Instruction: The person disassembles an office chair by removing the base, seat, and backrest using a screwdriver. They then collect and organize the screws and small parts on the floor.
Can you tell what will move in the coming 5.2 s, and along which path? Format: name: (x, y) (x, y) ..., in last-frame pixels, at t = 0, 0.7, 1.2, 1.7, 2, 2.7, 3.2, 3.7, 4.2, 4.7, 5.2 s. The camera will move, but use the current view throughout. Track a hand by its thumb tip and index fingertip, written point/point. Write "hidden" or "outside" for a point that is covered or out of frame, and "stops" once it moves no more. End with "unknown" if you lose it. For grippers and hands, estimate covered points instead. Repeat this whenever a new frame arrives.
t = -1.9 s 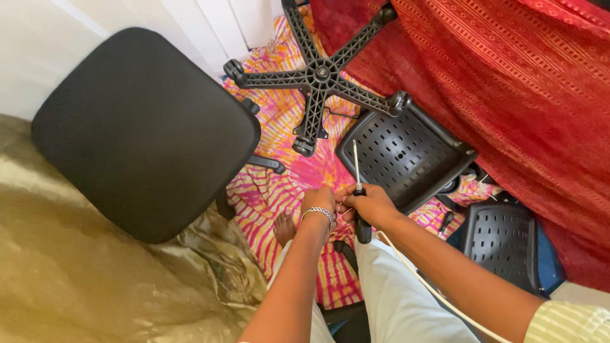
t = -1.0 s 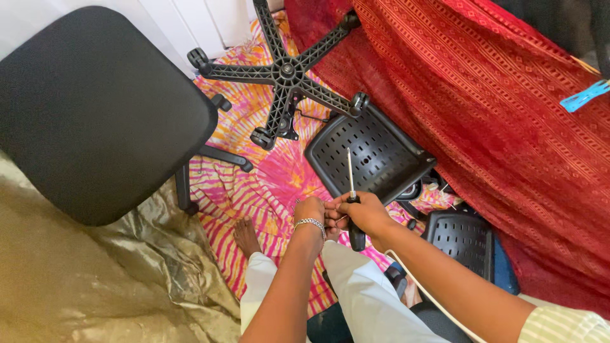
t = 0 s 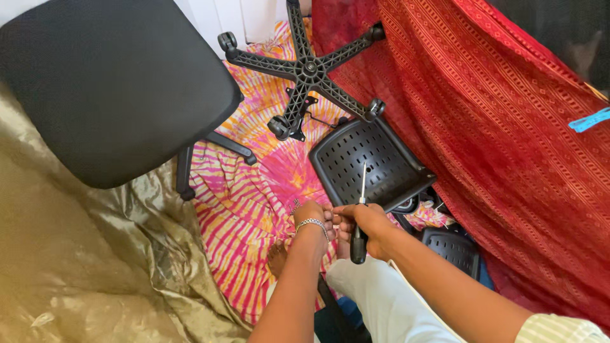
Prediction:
black-handled screwdriver: (361, 210) (381, 217) (374, 212) (375, 200) (376, 198) (321, 250) (245, 285) (221, 293) (188, 261) (177, 273) (165, 297)
black perforated chair backrest: (369, 169) (369, 169) (351, 175) (350, 174) (350, 191) (264, 255) (216, 285) (195, 291) (178, 272) (168, 279) (164, 300)
left hand: (318, 206)/(328, 205) (360, 217)/(363, 221) (346, 212)/(349, 218) (348, 201)/(352, 212) (348, 202)/(351, 214) (296, 258)/(300, 262) (204, 284)/(206, 290) (166, 278)/(168, 285) (188, 293)/(184, 289) (174, 304)/(169, 310) (165, 335)/(159, 335)
right hand: (343, 209)/(333, 211) (372, 216)/(367, 217) (369, 206)/(368, 210) (366, 188)/(365, 196) (364, 192)/(367, 195) (304, 245)/(312, 252) (223, 273)/(229, 289) (210, 311)/(216, 291) (175, 276)/(183, 271) (157, 281)/(166, 283) (154, 317)/(147, 300)

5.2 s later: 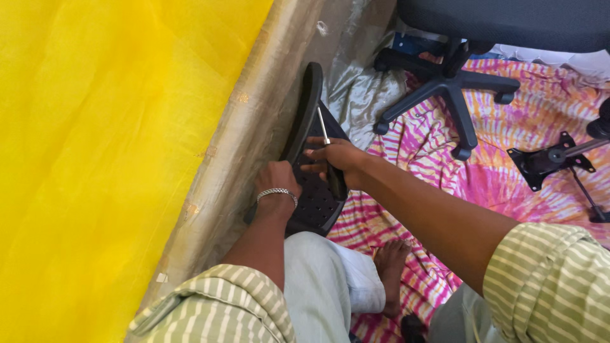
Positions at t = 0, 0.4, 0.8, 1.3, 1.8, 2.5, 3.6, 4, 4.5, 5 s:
black-handled screwdriver: (330, 152) (358, 176) (393, 184) (505, 233) (590, 313) outside (478, 332) (493, 333) outside outside
black perforated chair backrest: (307, 162) (303, 163) (268, 180) stops
black loop armrest with silver trim: (588, 286) (588, 286) (588, 286) (588, 286) (588, 286) (588, 286) (509, 273) (528, 284) (565, 307) (546, 296)
left hand: (291, 183)/(287, 178) (284, 178)/(280, 173) (351, 159)/(342, 159) (462, 201)/(457, 208) (560, 270)/(549, 272) (582, 320)/(565, 325) (485, 317)/(473, 299) (516, 322)/(506, 309) (582, 326)/(553, 310) (540, 293)/(509, 286)
right hand: (312, 155)/(310, 142) (340, 176)/(333, 169) (373, 179)/(366, 172) (487, 221)/(480, 213) (574, 296)/(566, 285) outside/(576, 335) (482, 320)/(485, 311) (504, 324)/(506, 323) (531, 337)/(535, 342) (544, 319)/(520, 330)

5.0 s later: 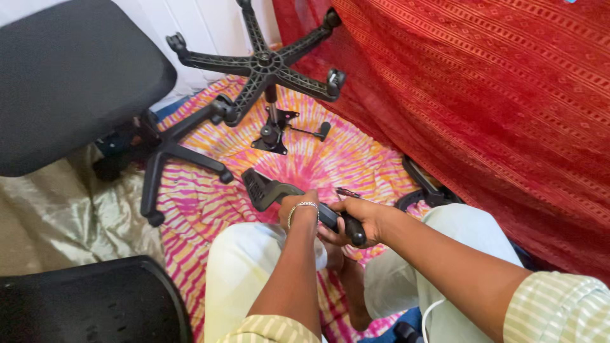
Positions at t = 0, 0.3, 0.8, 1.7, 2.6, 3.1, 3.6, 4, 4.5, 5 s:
black-handled screwdriver: (347, 219) (299, 240) (209, 284) (183, 293) (190, 263) (234, 233) (318, 203) (384, 210) (429, 231) (440, 243)
black loop armrest with silver trim: (291, 202) (240, 227) (135, 269) (113, 274) (126, 286) (120, 286) (120, 286) (120, 286) hidden hidden
handful of small screws: hidden hidden hidden hidden hidden (206, 249) (277, 212) (339, 206) (385, 220) (400, 232)
left hand: (312, 194)/(304, 205) (256, 202)/(248, 214) (172, 240)/(162, 254) (138, 276)/(142, 279) (149, 289)/(160, 287) (188, 244)/(204, 234) (269, 197)/(288, 197) (339, 191)/(355, 196) (385, 200)/(396, 210) (402, 215)/(411, 225)
right hand: (326, 206)/(319, 228) (265, 237)/(279, 255) (174, 292)/(191, 297) (164, 299)/(166, 307) (171, 269)/(172, 268) (216, 233)/(215, 232) (303, 195)/(299, 195) (371, 200)/(367, 199) (418, 219)/(414, 216) (429, 232)/(427, 227)

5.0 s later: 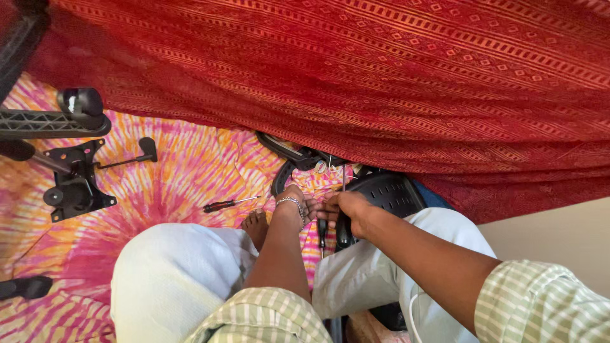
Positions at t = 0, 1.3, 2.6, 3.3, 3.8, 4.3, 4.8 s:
black-handled screwdriver: (343, 208) (304, 204) (300, 208) (337, 194) (327, 201) (321, 217) (283, 282)
black loop armrest: (310, 181) (301, 189) (301, 183) (324, 182) (322, 207) (306, 249) outside
left hand: (298, 192)/(311, 197) (284, 200)/(290, 202) (291, 194)/(281, 206) (324, 186)/(315, 203) (307, 195)/(309, 212) (282, 208)/(286, 221) (223, 256)/(230, 268)
right hand: (329, 202)/(325, 197) (295, 208)/(292, 198) (288, 209)/(290, 204) (322, 204)/(331, 199) (315, 220)/(327, 212) (293, 243)/(311, 224) (267, 324)/(269, 294)

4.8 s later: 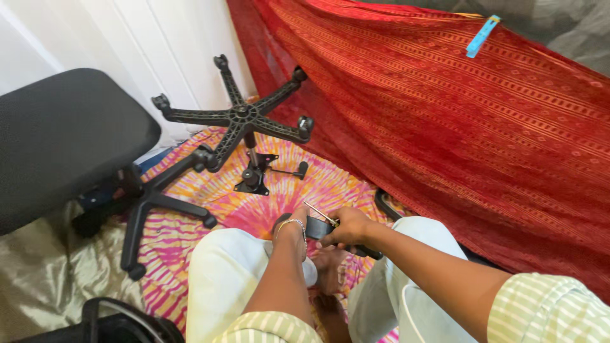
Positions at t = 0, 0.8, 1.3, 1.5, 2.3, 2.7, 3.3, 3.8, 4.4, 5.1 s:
black-handled screwdriver: (342, 228) (227, 258) (172, 299) (149, 311) (158, 320) (196, 305) (218, 278) (273, 235) (322, 191) (349, 205)
black loop armrest: (310, 231) (107, 319) outside outside outside outside outside stops
handful of small screws: hidden hidden hidden hidden outside (171, 321) (215, 282) (248, 253) hidden hidden
left hand: (306, 206)/(304, 221) (169, 285)/(175, 309) (138, 342)/outside outside outside (147, 340)/(153, 340) (187, 291)/(196, 284) (240, 244)/(252, 232) (301, 191)/(303, 173) (334, 197)/(342, 195)
right hand: (321, 246)/(328, 235) (196, 256)/(204, 260) (147, 305)/(152, 308) (123, 323)/(132, 322) (135, 326)/(139, 331) (179, 308)/(180, 316) (200, 278)/(198, 287) (261, 226)/(258, 231) (300, 191)/(310, 186) (334, 205)/(338, 203)

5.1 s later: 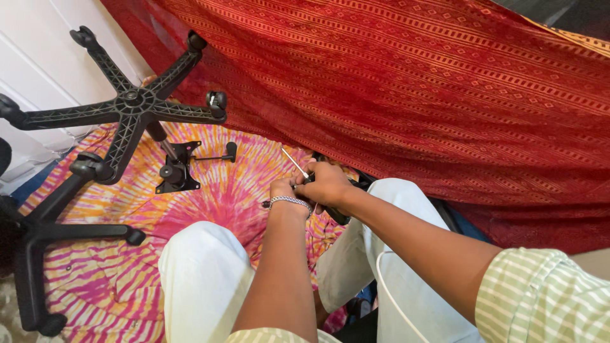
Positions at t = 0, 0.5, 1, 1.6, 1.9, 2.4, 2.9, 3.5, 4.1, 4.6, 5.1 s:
black-handled screwdriver: (314, 184) (301, 189) (261, 205) (206, 229) (198, 222) (180, 188) (157, 185) (146, 191) (145, 178) (111, 185) (70, 201)
handful of small screws: hidden (286, 198) (250, 220) (207, 245) (203, 238) (183, 201) (167, 207) hidden hidden (134, 211) hidden
left hand: (295, 175)/(302, 171) (279, 184)/(288, 179) (250, 200)/(258, 194) (200, 236)/(204, 229) (195, 235)/(196, 230) (171, 195)/(170, 186) (145, 204)/(146, 190) (126, 193)/(127, 199) (135, 183)/(137, 183) (117, 204)/(116, 193) (83, 208)/(83, 203)
right hand: (296, 189)/(301, 184) (288, 201)/(282, 197) (241, 214)/(244, 215) (185, 234)/(193, 239) (178, 229)/(186, 232) (169, 193)/(168, 187) (138, 185)/(138, 182) (116, 194)/(130, 202) (121, 182)/(132, 187) (86, 190)/(102, 200) (42, 206)/(51, 217)

